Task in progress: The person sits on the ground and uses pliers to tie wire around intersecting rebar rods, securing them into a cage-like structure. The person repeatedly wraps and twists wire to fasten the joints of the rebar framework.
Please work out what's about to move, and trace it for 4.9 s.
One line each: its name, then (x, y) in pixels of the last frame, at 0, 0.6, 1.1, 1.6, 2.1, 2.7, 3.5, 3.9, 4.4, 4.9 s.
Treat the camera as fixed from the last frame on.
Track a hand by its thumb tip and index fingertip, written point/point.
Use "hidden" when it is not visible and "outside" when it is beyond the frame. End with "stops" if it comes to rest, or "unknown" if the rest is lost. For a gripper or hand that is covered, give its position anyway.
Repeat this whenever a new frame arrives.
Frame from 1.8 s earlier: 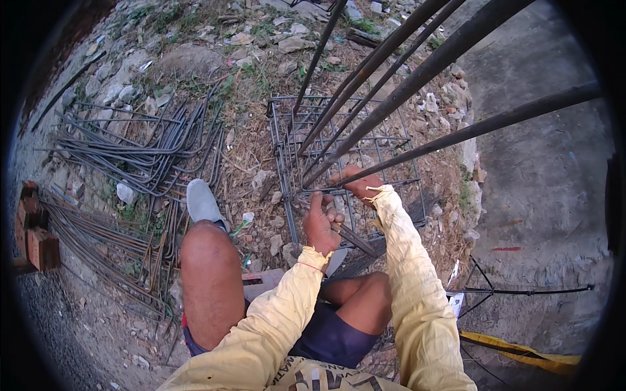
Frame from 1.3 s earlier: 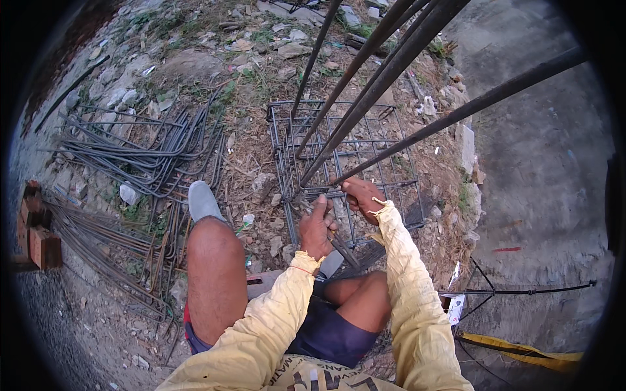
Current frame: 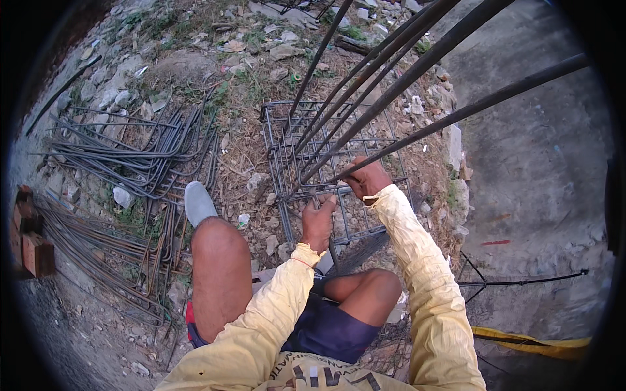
metal tying pliers: (327, 241) (315, 248) (356, 243) (371, 227) (367, 203) (366, 205) (371, 208) (374, 222) (379, 208) (372, 212)
left hand: (332, 196)/(332, 196) (312, 205)/(316, 207) (340, 199)/(350, 207) (365, 195)/(361, 206) (364, 189)/(363, 197) (367, 191)/(362, 199) (361, 194)/(370, 197) (364, 191)/(376, 198) (359, 183)/(375, 194) (363, 185)/(373, 199)
right hand: (348, 180)/(342, 176) (339, 177)/(332, 189) (356, 256)/(360, 237) (374, 226)/(365, 214) (374, 216)/(364, 199) (371, 215)/(367, 207) (378, 216)/(382, 211) (376, 206)/(371, 232) (381, 222)/(391, 198) (372, 236)/(370, 217)

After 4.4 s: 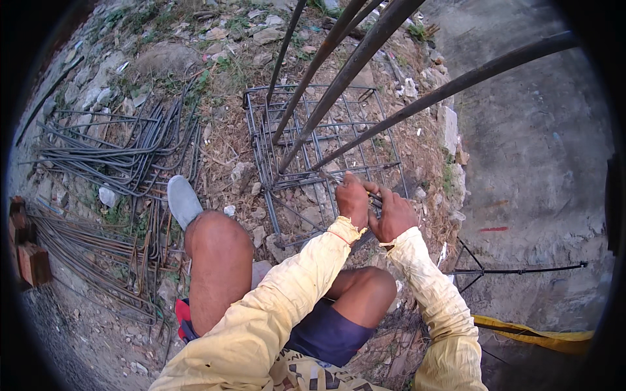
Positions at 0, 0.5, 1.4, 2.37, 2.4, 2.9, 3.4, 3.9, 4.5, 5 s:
metal tying pliers: (371, 198) (363, 203) (365, 204) (368, 229) (369, 228) (522, 256) (272, 227) (247, 188) (260, 183) (269, 177)
left hand: (349, 172)/(366, 183) (352, 173)/(364, 189) (358, 182)/(349, 198) (261, 215)/(272, 217) (256, 214)/(267, 216) (279, 224)/(289, 219) (267, 179)/(280, 177) (271, 176)/(280, 172) (275, 143)/(290, 137) (273, 138)/(283, 130)
right hand: (372, 213)/(384, 188) (362, 229)/(361, 208) (355, 211)/(361, 208) (379, 244)/(383, 239) (383, 246)/(386, 240) (522, 273)/(527, 224) (257, 232)/(270, 226) (234, 194)/(243, 188) (247, 189)/(251, 184) (256, 179)/(262, 175)

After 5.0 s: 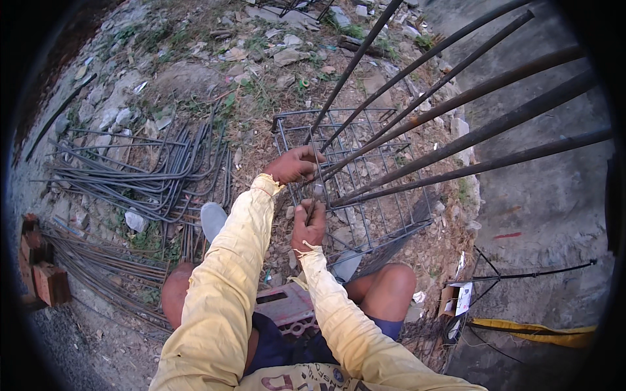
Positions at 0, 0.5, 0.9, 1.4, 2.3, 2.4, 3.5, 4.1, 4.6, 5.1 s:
metal tying pliers: (313, 206) (316, 209) (308, 199) (310, 202) (313, 200) (314, 201) (302, 197) (297, 217) (281, 236) (284, 213)
left hand: (316, 168)/(323, 160) (290, 156)/(293, 155) (299, 172)/(300, 170) (318, 180)/(319, 165) (329, 172)/(333, 157) (329, 171)/(335, 155) (311, 180)/(315, 173) (313, 177)/(305, 182) (307, 173)/(306, 167) (305, 178)/(306, 164)
right hand: (301, 208)/(305, 204) (305, 211)/(322, 197) (300, 206)/(318, 185) (295, 204)/(309, 191) (297, 209)/(305, 197) (297, 210)/(306, 197) (288, 206)/(306, 186) (287, 227)/(289, 218) (285, 227)/(283, 221) (285, 195)/(294, 187)

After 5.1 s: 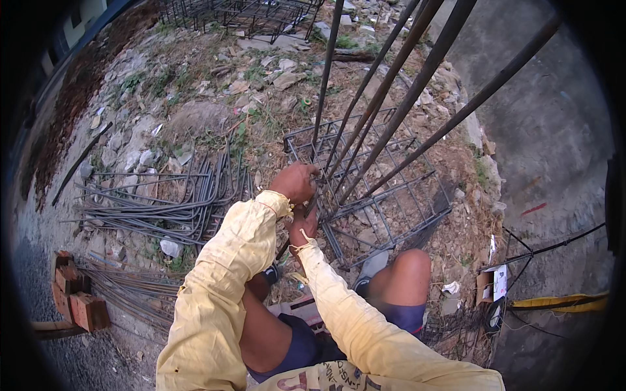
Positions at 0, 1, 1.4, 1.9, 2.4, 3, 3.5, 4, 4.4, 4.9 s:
metal tying pliers: (301, 220) (300, 201) (299, 199) (296, 203) (298, 215) (297, 214) (292, 214) (282, 221) (278, 212) (282, 198)
left hand: (313, 185)/(312, 172) (304, 180)/(306, 176) (303, 179)/(306, 175) (304, 183)/(303, 178) (308, 188)/(302, 189) (308, 187)/(298, 187) (304, 187)/(296, 186) (304, 191)/(290, 186) (277, 236)/(271, 241) (263, 221)/(256, 213)
right hand: (298, 203)/(307, 195) (293, 190)/(295, 186) (292, 191)/(287, 189) (303, 192)/(290, 193) (312, 195)/(291, 203) (309, 196)/(292, 195) (306, 194)/(285, 192) (312, 193)/(287, 206) (309, 189)/(282, 197) (268, 191)/(272, 200)

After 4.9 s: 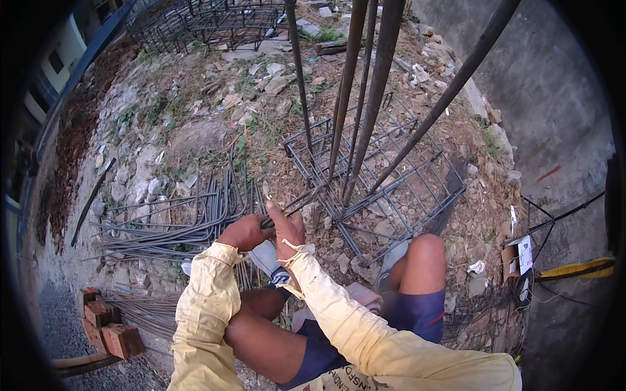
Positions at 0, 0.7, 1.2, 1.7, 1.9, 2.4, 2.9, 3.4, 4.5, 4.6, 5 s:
metal tying pliers: (288, 209) (290, 206) (290, 231) (290, 225) (293, 226) (291, 223) (305, 218) (302, 219) (297, 236) (294, 228) (291, 238)
left hand: (272, 234)/(266, 227) (276, 219)/(267, 216) (291, 265)/(285, 267) (283, 263)/(270, 249) (283, 264)/(276, 266) (281, 263)/(271, 259) (285, 249)/(275, 245) (296, 257)/(286, 258) (293, 264)/(283, 269) (285, 258)/(275, 258) (284, 262)/(281, 253)
right hand: (271, 205)/(279, 211) (293, 204)/(282, 208) (297, 209)/(286, 224) (291, 202)/(281, 222) (289, 204)/(280, 219) (294, 203)/(281, 212) (294, 202)/(302, 207) (297, 203)/(291, 207) (299, 209)/(290, 221) (294, 208)/(291, 219) (302, 208)/(282, 217)

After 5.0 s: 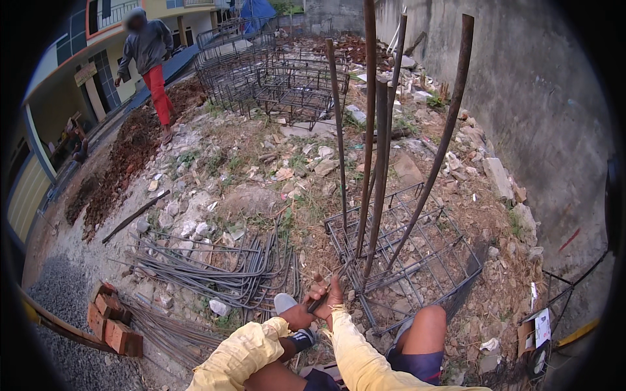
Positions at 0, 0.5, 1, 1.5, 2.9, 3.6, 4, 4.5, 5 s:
metal tying pliers: (323, 296) (324, 295) (333, 298) (460, 313) (396, 360) (422, 327) (506, 247) (440, 231) (419, 247)
left hand: (311, 315)/(311, 308) (319, 314)/(312, 304) (269, 297)/(263, 301) (323, 316)/(313, 314) (367, 284)/(356, 258) (413, 339)/(413, 325) (357, 239)/(361, 239) (379, 226)/(384, 228) (373, 248)/(375, 239)
right hand: (338, 273)/(319, 276) (337, 268)/(332, 270) (330, 299)/(336, 301) (477, 302)/(475, 287) (390, 345)/(387, 342) (429, 310)/(429, 304) (504, 227)/(504, 219) (433, 237)/(436, 233) (414, 251)/(415, 248)

